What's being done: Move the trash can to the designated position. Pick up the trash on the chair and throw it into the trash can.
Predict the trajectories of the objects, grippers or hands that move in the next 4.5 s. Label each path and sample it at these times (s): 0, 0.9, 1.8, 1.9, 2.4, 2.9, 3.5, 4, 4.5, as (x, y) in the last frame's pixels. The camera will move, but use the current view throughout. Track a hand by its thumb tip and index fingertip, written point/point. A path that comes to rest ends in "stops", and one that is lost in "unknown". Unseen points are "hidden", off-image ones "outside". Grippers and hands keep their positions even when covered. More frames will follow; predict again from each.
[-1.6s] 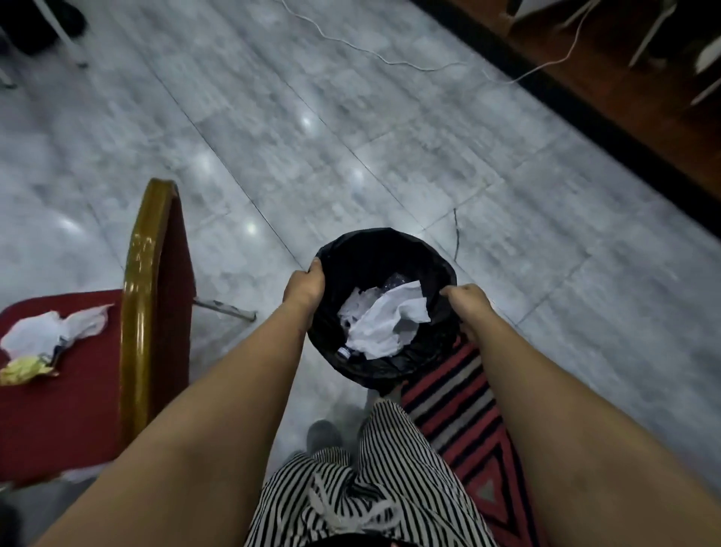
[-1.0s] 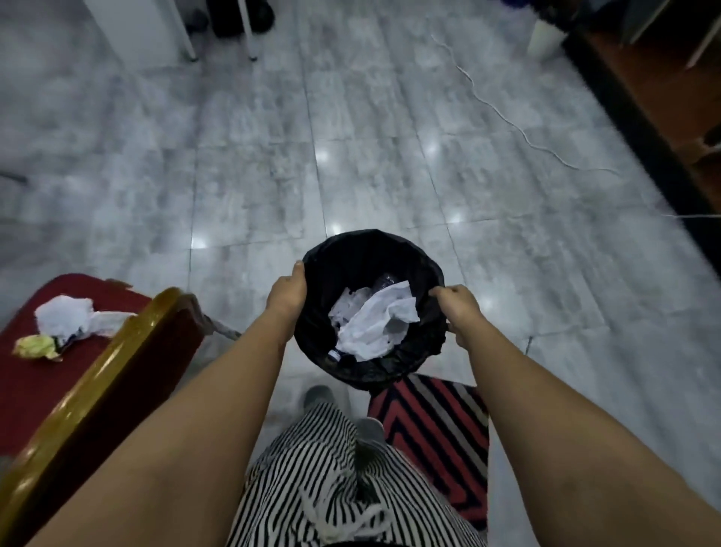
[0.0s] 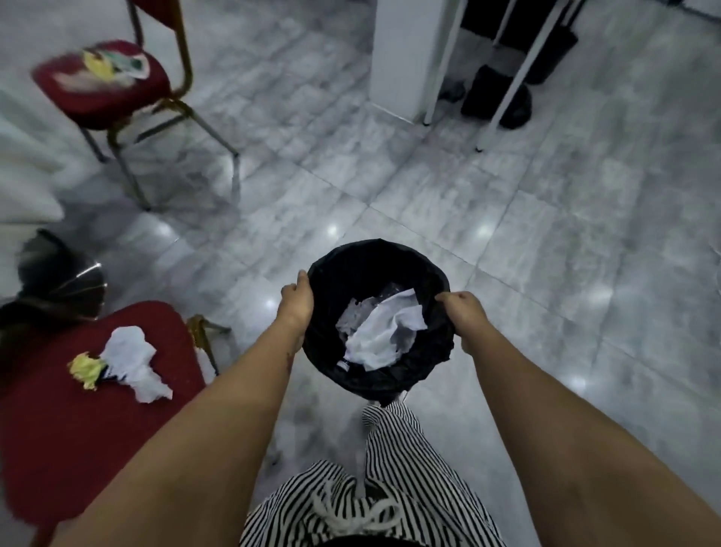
black-lined trash can: (377, 319) (256, 183) (166, 158) (166, 162) (176, 202) (175, 221) (172, 221) stops
left hand: (300, 268)/(303, 285) (165, 168)/(189, 194) (96, 168)/(128, 201) (100, 172)/(132, 206) (135, 218)/(156, 235) (142, 237)/(159, 250) (144, 231)/(161, 250) (150, 240)/(159, 258) (131, 320)/(142, 341)
right hand: (436, 295)/(436, 307) (276, 133)/(280, 136) (154, 111)/(166, 119) (153, 117)/(161, 123) (166, 168)/(171, 171) (164, 190)/(166, 191) (161, 196)/(165, 199) (162, 202)/(156, 200) (137, 272)/(121, 269)

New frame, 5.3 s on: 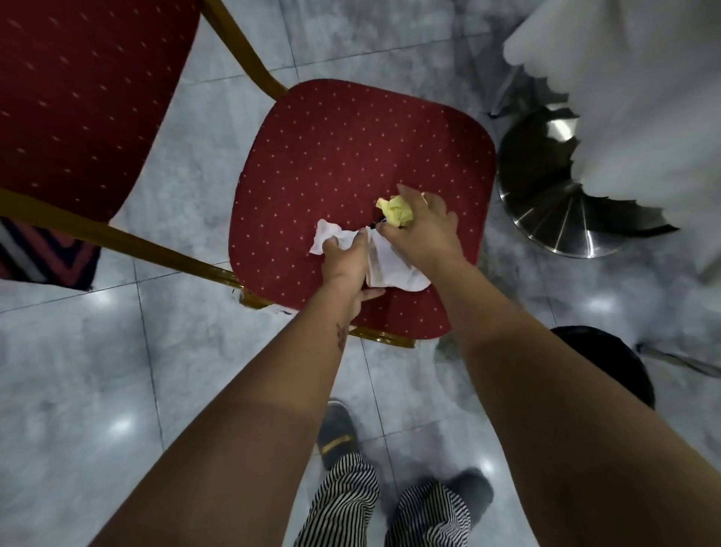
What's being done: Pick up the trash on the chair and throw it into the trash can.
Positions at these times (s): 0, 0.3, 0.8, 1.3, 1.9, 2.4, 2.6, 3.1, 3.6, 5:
white tissue and yellow paper wad: (381, 242) (380, 240) (429, 276) (574, 394) (586, 392) (587, 406) stops
left hand: (362, 229)/(350, 240) (370, 234)/(377, 235) (430, 267)/(433, 267) (600, 389)/(586, 377) (641, 393)/(597, 384) (700, 438)/(653, 409) outside outside outside outside
right hand: (384, 223)/(402, 184) (380, 234)/(388, 208) (446, 278)/(458, 252) (621, 414)/(627, 394) (636, 416)/(639, 404) outside outside outside outside outside

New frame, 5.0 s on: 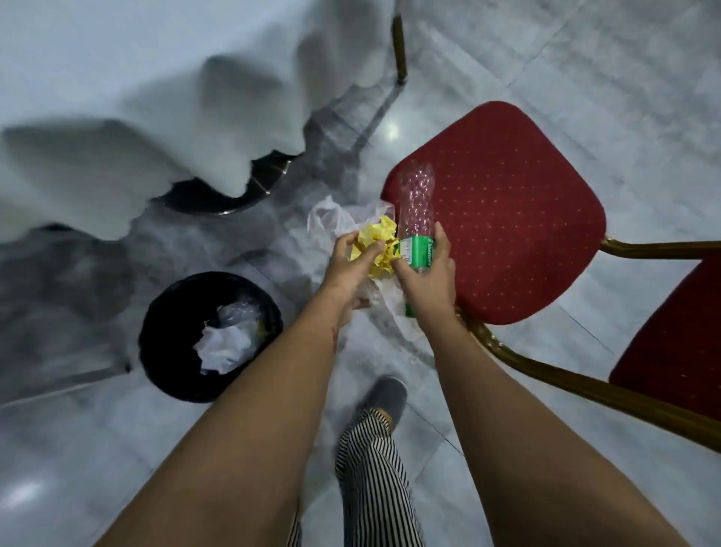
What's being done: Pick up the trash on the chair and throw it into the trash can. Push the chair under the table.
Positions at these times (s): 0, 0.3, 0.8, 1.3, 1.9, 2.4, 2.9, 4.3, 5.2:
plastic bottle, bag and yellow wrapper bunch: (383, 248) (236, 306) (184, 357) (209, 335) (198, 352) stops
left hand: (380, 237)/(361, 235) (221, 301)/(215, 294) (164, 352)/(164, 352) (200, 324)/(187, 320) (78, 382)/(58, 360) outside unknown
right hand: (389, 261)/(432, 225) (238, 322)/(285, 278) (187, 364)/(231, 327) (208, 334)/(239, 305) (124, 381)/(161, 332) outside unknown

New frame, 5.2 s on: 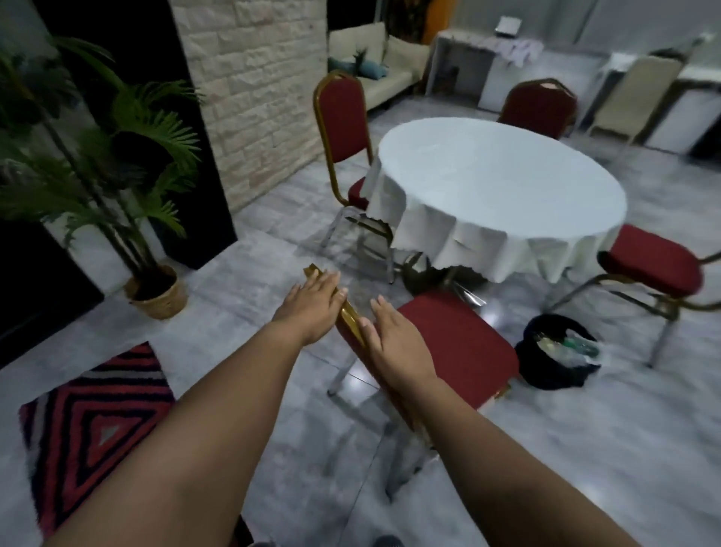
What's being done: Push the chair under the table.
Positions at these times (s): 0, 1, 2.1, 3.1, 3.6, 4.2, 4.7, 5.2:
red chair with gold frame: (434, 355) (370, 330) (433, 396) (457, 300) (459, 275) (464, 261) (464, 259) (481, 266)
left hand: (344, 288)/(340, 270) (350, 265)/(362, 266) (409, 344)/(402, 327) (440, 256)/(437, 243) (447, 228)/(441, 218) (452, 213)/(445, 205) (455, 210)/(449, 204) (498, 227)/(489, 215)
right hand: (363, 316)/(374, 297) (388, 323)/(412, 312) (503, 391)/(511, 367) (509, 285)/(513, 274) (510, 251)/(515, 245) (510, 237)/(517, 230) (514, 234)/(521, 229) (547, 272)/(566, 271)

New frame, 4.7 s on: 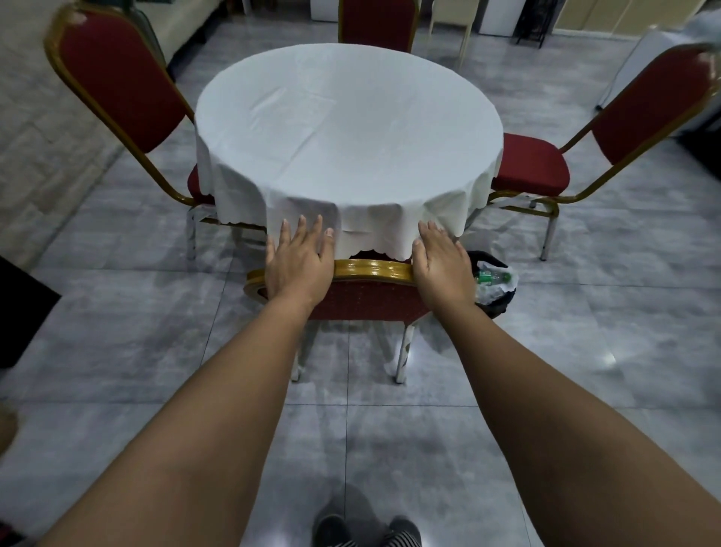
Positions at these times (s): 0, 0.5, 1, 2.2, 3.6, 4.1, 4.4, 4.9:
red chair with gold frame: (366, 293) (377, 292) (482, 223) stops
red chair with gold frame: (552, 167) (552, 167) (552, 167) (552, 167) (552, 157) (543, 158) (540, 156) (545, 152)
left hand: (329, 232)/(317, 215) (398, 244)/(378, 221) (555, 268)/(528, 245) outside/(700, 163) (719, 53)/(693, 58) (710, 55)/(685, 60) stops
right hand: (420, 241)/(424, 222) (475, 279)/(491, 261) (632, 308)/(643, 295) outside outside/(714, 38) (706, 43)/(689, 44) (704, 43)/(682, 46) (707, 40)/(683, 45)

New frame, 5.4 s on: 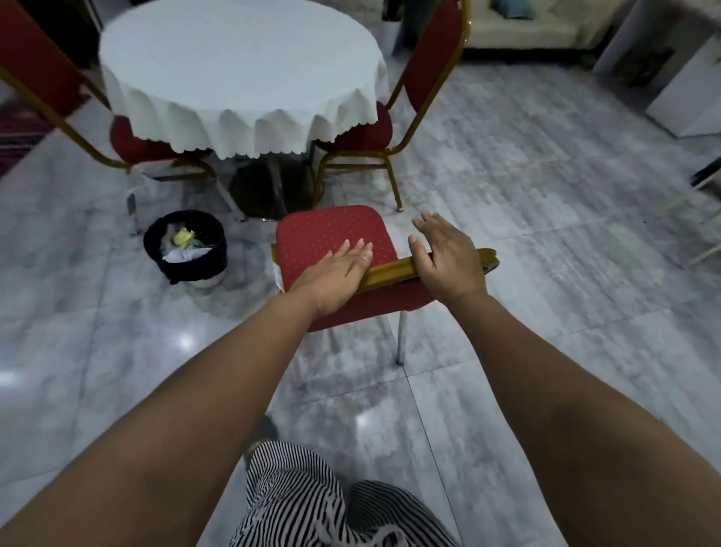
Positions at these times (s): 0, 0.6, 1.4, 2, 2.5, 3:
red chair with gold frame: (360, 271) (360, 270) (332, 197) (312, 168) (302, 159) (293, 153)
left hand: (368, 252)/(371, 242) (377, 258)/(360, 234) (319, 162)/(307, 148) (285, 117)/(280, 106) (269, 104)/(264, 92) (256, 100)/(251, 86)
right hand: (413, 235)/(415, 222) (423, 236)/(420, 211) (358, 148)/(357, 138) (323, 106)/(325, 98) (309, 91)/(311, 82) (299, 87)/(303, 78)

